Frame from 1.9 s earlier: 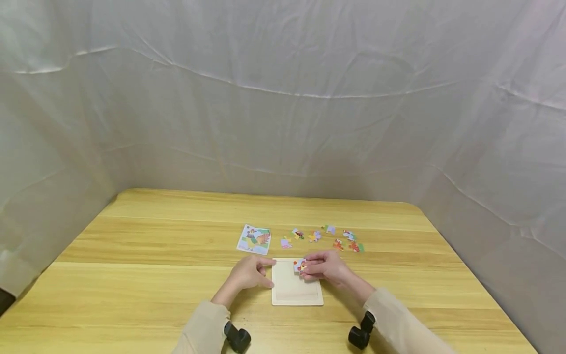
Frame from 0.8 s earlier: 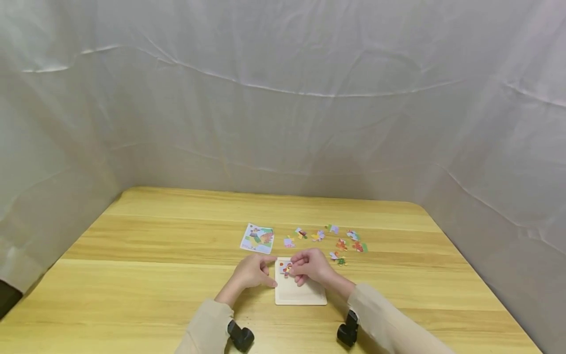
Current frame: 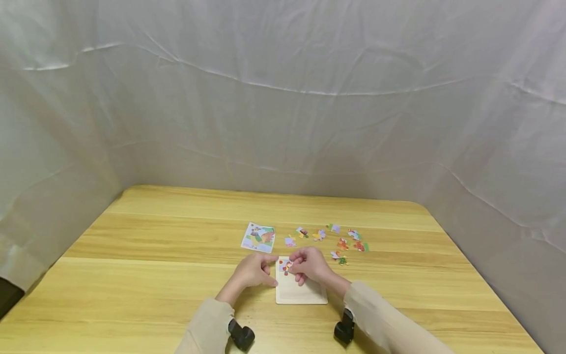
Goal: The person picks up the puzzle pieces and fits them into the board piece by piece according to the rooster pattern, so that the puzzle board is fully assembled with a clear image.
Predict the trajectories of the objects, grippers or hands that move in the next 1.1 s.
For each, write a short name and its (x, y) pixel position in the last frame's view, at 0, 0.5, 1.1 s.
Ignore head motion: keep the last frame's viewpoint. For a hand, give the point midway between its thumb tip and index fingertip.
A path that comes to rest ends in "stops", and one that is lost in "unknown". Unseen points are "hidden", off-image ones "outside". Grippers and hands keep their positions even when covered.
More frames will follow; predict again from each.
right hand: (291, 266) (291, 264) (300, 257)

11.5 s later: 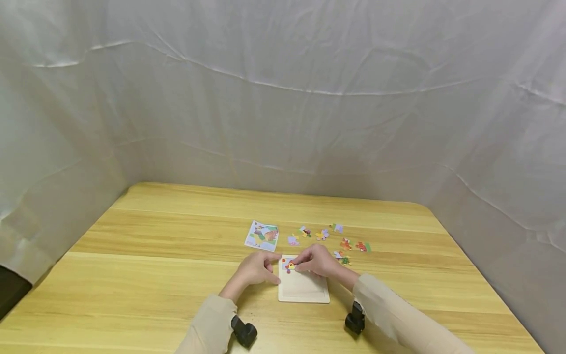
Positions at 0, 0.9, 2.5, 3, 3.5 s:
right hand: (295, 266) (296, 265) (295, 267) (295, 267) (302, 257)

